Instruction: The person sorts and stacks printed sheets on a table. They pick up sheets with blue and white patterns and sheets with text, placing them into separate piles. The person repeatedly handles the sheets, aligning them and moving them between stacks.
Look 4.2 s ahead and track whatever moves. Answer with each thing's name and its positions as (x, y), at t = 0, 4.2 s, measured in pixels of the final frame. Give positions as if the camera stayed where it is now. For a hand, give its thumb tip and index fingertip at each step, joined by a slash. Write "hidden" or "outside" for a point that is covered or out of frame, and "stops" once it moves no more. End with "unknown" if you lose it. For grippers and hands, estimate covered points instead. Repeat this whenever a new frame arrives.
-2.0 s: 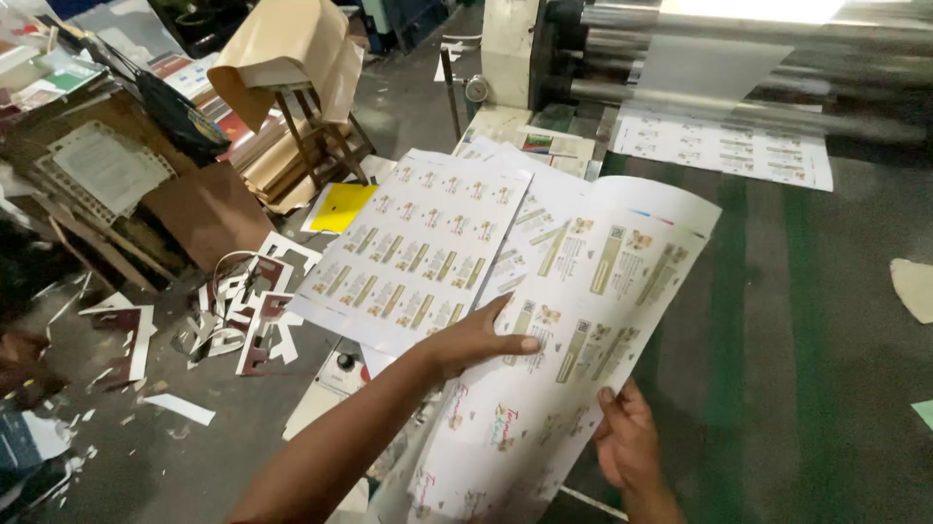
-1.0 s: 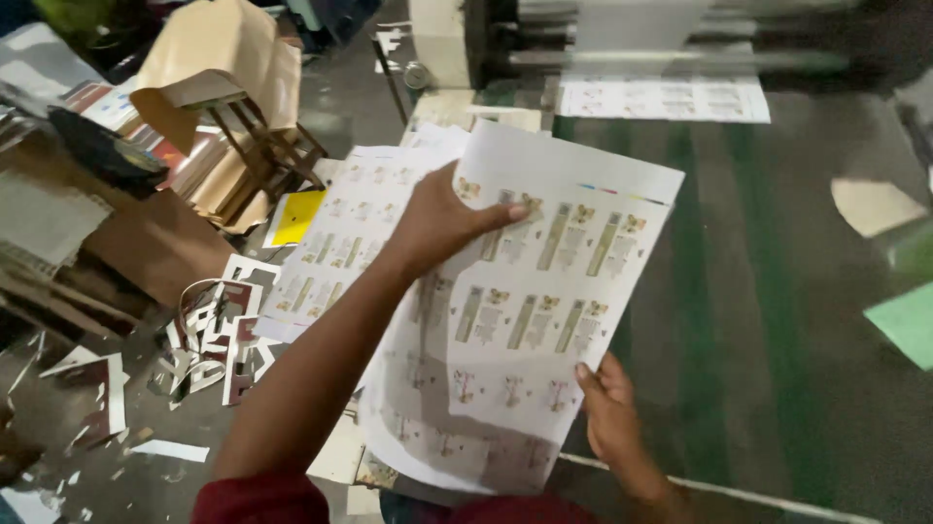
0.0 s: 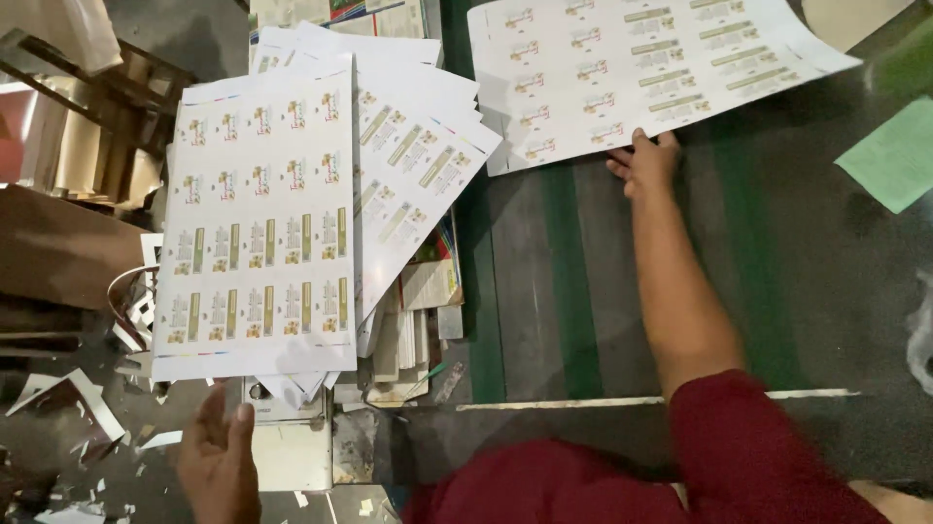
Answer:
white printed label sheet: (634, 73) outside
right hand: (637, 129)/(642, 116) (649, 385)/(652, 373)

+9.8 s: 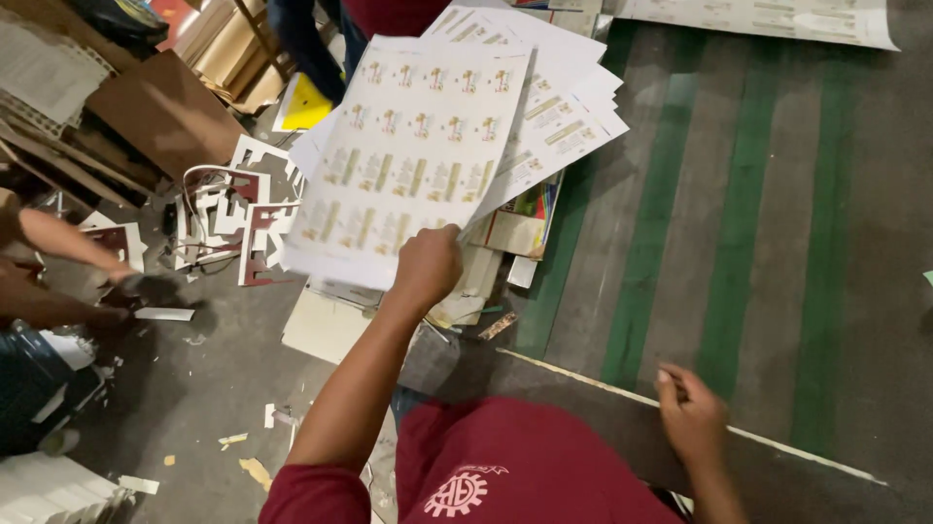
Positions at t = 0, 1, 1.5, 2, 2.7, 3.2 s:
white printed label sheet: (411, 157) (629, 221) (697, 251) (806, 183) (755, 141) (760, 126)
left hand: (455, 249)/(455, 242) (573, 290)/(599, 260) (651, 351)/(674, 310) (438, 328)/(432, 306) (375, 361)/(359, 347) (380, 352)/(366, 335)
right hand: (661, 373)/(663, 365) (839, 373)/(774, 306) (733, 331)/(739, 318) (822, 274)/(833, 261) (784, 196)/(790, 184) (780, 195)/(788, 182)

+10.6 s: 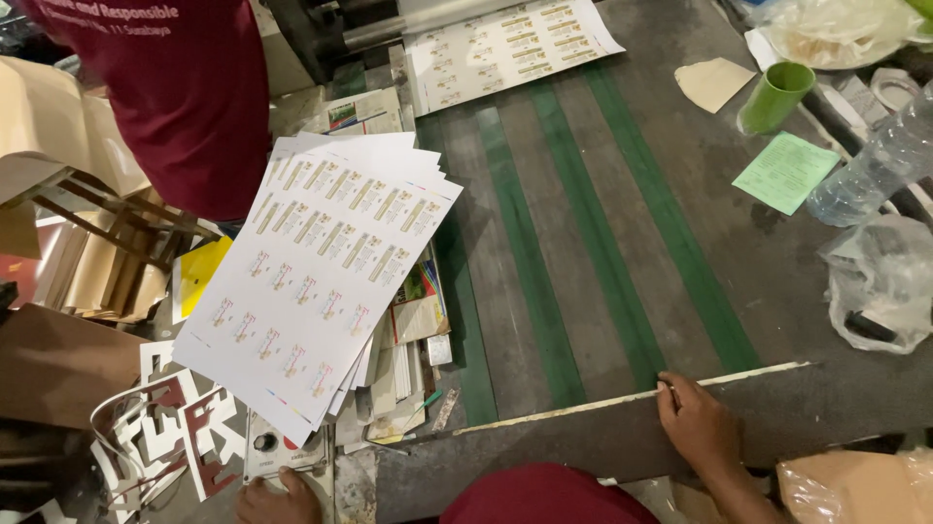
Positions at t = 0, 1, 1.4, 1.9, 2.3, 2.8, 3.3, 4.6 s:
white printed label sheet: (318, 284) (318, 284) (318, 284) (318, 284) (318, 284) (318, 284) (318, 284) (486, 253)
right hand: (662, 386)/(666, 377) (665, 388)/(668, 377) (665, 389)/(668, 377) (665, 388)/(668, 376) (666, 388)/(668, 376) (666, 386)/(667, 375) (662, 379)/(665, 368) (535, 300)/(532, 289)

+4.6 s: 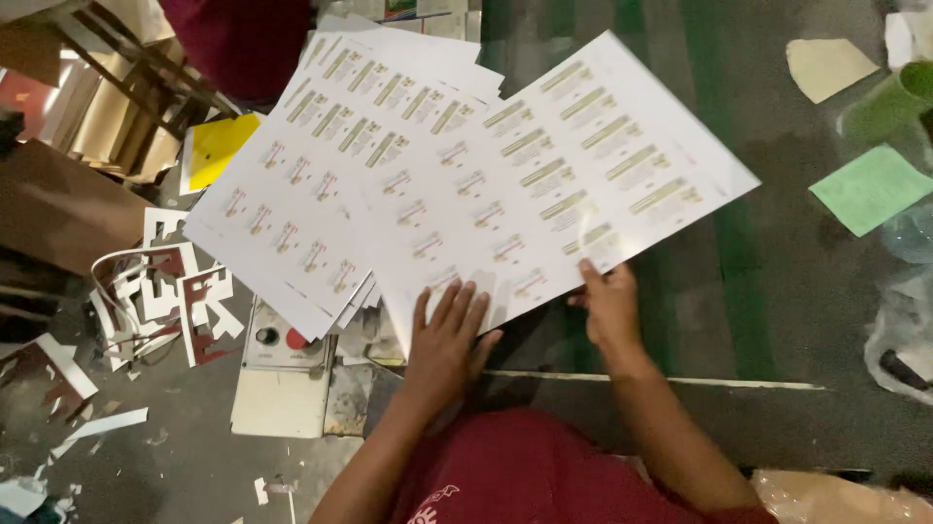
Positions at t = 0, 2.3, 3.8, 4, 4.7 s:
white printed label sheet: (539, 196) (618, 46) stops
white printed label sheet: (306, 189) (306, 189) (666, 215) (669, 220) (640, 182)
right hand: (579, 260)/(578, 247) (602, 125)/(593, 135) (710, 293)/(714, 285) (712, 294)/(716, 285) (668, 253)/(667, 244)

